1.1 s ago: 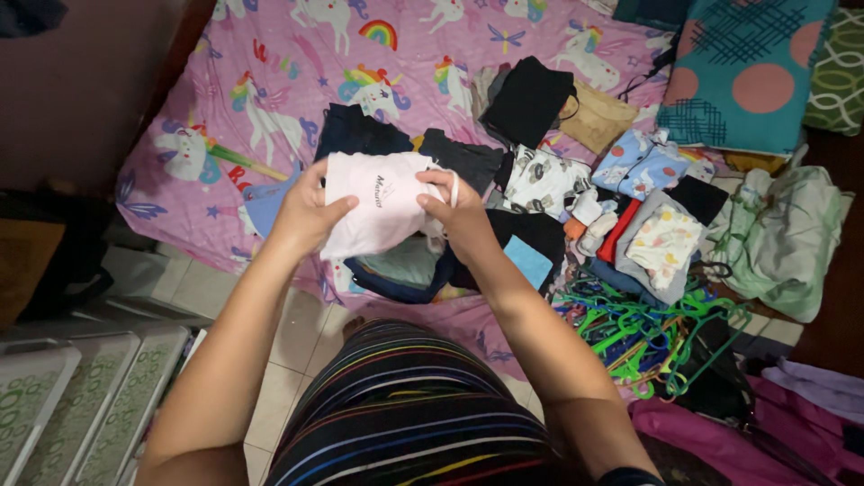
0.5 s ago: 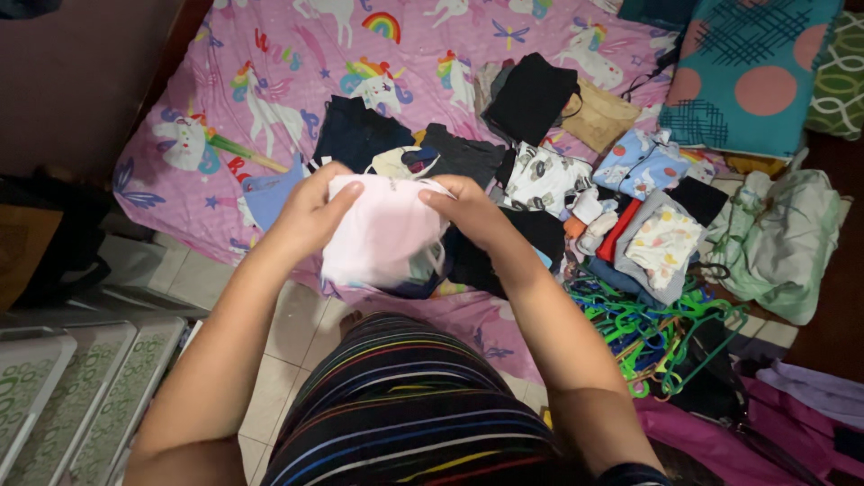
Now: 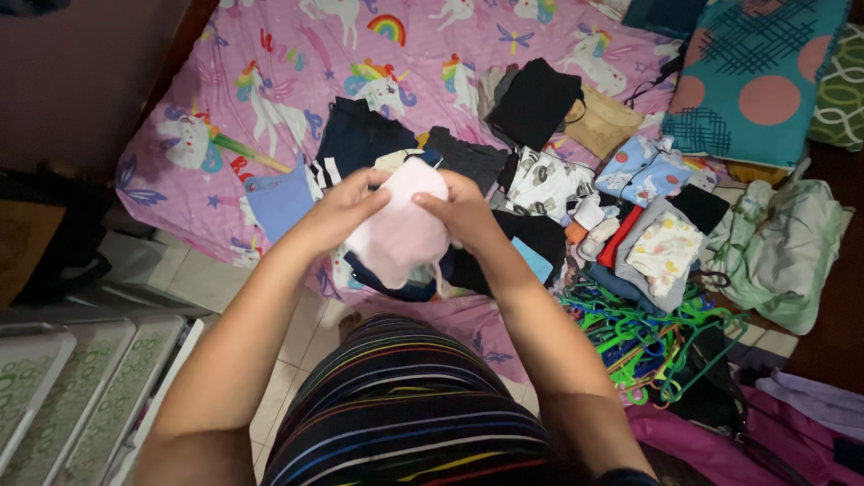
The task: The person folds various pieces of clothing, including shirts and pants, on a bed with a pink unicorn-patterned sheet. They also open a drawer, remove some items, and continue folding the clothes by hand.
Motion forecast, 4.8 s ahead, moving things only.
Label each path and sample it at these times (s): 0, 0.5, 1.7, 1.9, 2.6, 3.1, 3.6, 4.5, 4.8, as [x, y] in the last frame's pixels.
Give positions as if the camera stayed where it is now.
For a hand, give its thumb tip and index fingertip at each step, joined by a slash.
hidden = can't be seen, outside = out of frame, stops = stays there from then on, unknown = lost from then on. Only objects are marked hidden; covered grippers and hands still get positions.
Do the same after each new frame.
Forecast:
pale pink training bra: [401, 224] [412, 194] [483, 247] [459, 240] [420, 247] [434, 259] [420, 320] [410, 323] [411, 336]
left hand: [388, 195]/[397, 185] [380, 213]/[396, 212] [375, 297]/[404, 282] [384, 260]/[381, 224] [354, 238]/[344, 253] [362, 285]/[366, 279] [383, 350]/[372, 327] [401, 381]/[401, 364] [401, 388]/[395, 356]
right hand: [414, 199]/[411, 184] [388, 227]/[399, 210] [451, 175]/[448, 173] [440, 179]/[438, 179] [391, 250]/[381, 230] [375, 323]/[386, 286] [430, 348]/[421, 342] [422, 375]/[433, 332] [416, 379]/[410, 371]

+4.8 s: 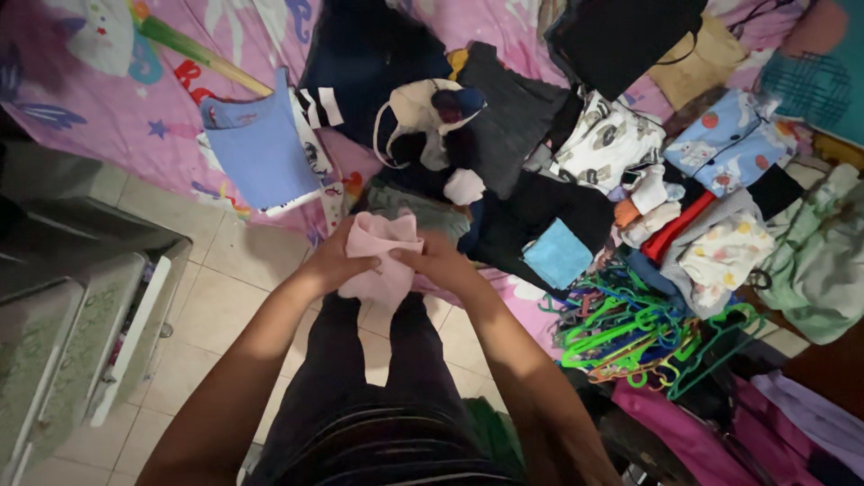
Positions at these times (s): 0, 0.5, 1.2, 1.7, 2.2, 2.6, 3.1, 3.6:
pale pink training bra: [381, 257] [310, 204] [243, 205] [147, 241] stops
cream training bra: [419, 107] [419, 107] [429, 140] [360, 194] [340, 217] [392, 306] [370, 383] [373, 252]
left hand: [376, 260]/[372, 223] [294, 204]/[290, 185] [268, 203]/[214, 169] [362, 189]/[366, 175] [340, 201]/[340, 165] [336, 176]/[328, 162] [298, 209]/[347, 165] [360, 172]/[377, 132]
right hand: [394, 254]/[388, 243] [426, 191]/[427, 179] [449, 146]/[444, 138] [366, 265]/[352, 245] [370, 203]/[381, 182] [360, 179]/[359, 168] [411, 169]/[396, 135] [411, 133]/[391, 155]

